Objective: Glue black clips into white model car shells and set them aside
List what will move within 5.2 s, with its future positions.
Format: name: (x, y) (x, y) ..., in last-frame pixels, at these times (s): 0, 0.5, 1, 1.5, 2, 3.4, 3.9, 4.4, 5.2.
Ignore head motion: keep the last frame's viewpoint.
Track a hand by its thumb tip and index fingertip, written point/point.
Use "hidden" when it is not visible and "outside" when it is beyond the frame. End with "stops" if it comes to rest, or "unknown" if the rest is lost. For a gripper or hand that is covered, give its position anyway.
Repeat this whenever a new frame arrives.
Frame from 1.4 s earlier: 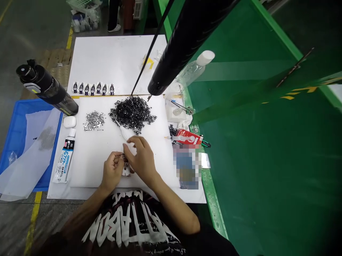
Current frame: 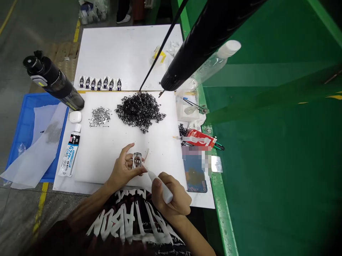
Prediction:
small white glue bottle: (161, 188) (163, 181) (163, 181) (161, 185) (162, 185) (161, 148) stops
left hand: (149, 169)/(135, 144) (148, 168)/(135, 144) (148, 167)/(136, 144) (148, 168)/(138, 147) (148, 167)/(139, 147) (143, 161)/(138, 150) (138, 156)/(138, 149) (137, 155)/(139, 147) (143, 158)/(143, 149)
right hand: (154, 176)/(159, 194) (156, 169)/(157, 184) (156, 169)/(157, 183) (154, 173)/(155, 187) (156, 172)/(157, 185) (226, 183)/(217, 184) (208, 111)/(205, 104) (202, 108)/(198, 100) (210, 102)/(204, 99)

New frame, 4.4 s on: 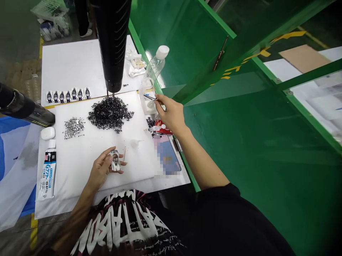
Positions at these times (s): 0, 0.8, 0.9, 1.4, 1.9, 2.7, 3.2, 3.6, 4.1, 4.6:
thin metal pick: hidden (157, 99) (154, 106) (132, 152) (121, 151) (122, 150) (176, 112) (156, 99) hidden hidden
clear plastic syringe: (155, 129) (155, 129) (155, 129) (155, 129) (155, 129) (155, 129) (155, 129) (155, 129) (157, 128) (143, 148)
right hand: (157, 101)/(153, 96) (160, 96)/(156, 94) (168, 92)/(165, 90) (145, 153)/(148, 147) (128, 152)/(125, 147) (131, 149)/(129, 143) (178, 114)/(181, 108) (162, 95)/(161, 94) (149, 125)/(150, 124) (153, 134)/(127, 156)

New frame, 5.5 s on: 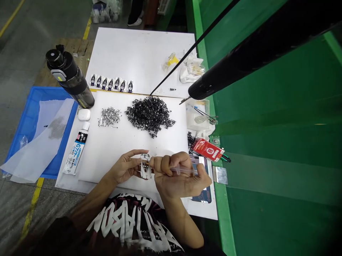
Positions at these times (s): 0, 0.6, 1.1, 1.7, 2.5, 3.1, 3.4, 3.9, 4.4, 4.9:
clear plastic syringe: (181, 170) (182, 171) (182, 171) (185, 194) (184, 175) (181, 171) (180, 171) (183, 175) (195, 149) (195, 149)
right hand: (204, 161)/(173, 170) (207, 164)/(174, 171) (206, 164)/(174, 171) (235, 214)/(177, 190) (214, 170)/(183, 168) (202, 164)/(176, 166) (204, 167)/(177, 168) (216, 175)/(180, 176) (228, 144)/(238, 143) (168, 123)/(164, 124)

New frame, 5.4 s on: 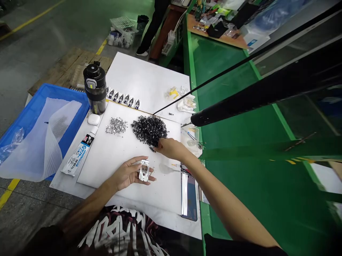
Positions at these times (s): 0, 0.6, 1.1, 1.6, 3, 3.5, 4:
white model car shell: (144, 171) (144, 171) (144, 172) (146, 173) (150, 175) (152, 175) (153, 181)
small black clip: hidden (167, 142) (156, 182) (158, 180) (151, 176) (154, 174) (155, 180)
left hand: (143, 164)/(148, 159) (144, 164)/(148, 159) (144, 166)/(147, 160) (146, 167)/(148, 161) (153, 178)/(150, 168) (155, 177)/(148, 174) (154, 180)/(150, 177)
right hand: (155, 147)/(160, 150) (168, 145)/(170, 143) (158, 185)/(157, 185) (161, 185)/(154, 180) (154, 177)/(154, 179) (151, 177)/(153, 170) (154, 182)/(158, 174)

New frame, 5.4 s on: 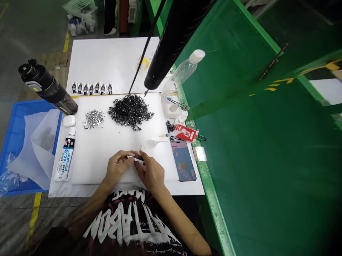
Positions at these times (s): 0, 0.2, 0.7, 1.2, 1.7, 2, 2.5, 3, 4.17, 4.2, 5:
left hand: (134, 158)/(133, 156) (130, 155)/(130, 154) (127, 153)/(126, 153) (127, 153)/(126, 151) (126, 152)/(125, 151) (127, 150)/(126, 150) (129, 150)/(127, 150) (135, 156)/(132, 158) (139, 162)/(138, 161) stops
right hand: (137, 161)/(138, 152) (154, 171)/(158, 164) (189, 183)/(193, 174) (189, 182)/(196, 175) (190, 182)/(194, 175) (193, 185)/(195, 174) (191, 190)/(200, 179) (145, 165)/(143, 155) (144, 160)/(142, 156) stops

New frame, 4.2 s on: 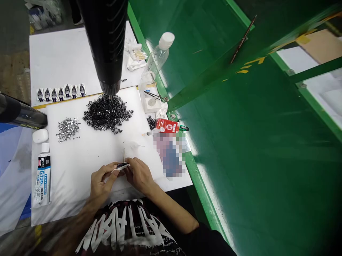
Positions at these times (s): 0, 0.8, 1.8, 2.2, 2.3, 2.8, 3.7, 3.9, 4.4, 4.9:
right hand: (126, 165)/(122, 163) (126, 164)/(123, 163) (123, 165)/(121, 160) (126, 164)/(122, 162) (126, 164)/(122, 164) (127, 165)/(123, 165) (125, 163)/(122, 160) (124, 164)/(120, 160) (125, 164)/(122, 161) (163, 164)/(163, 157)

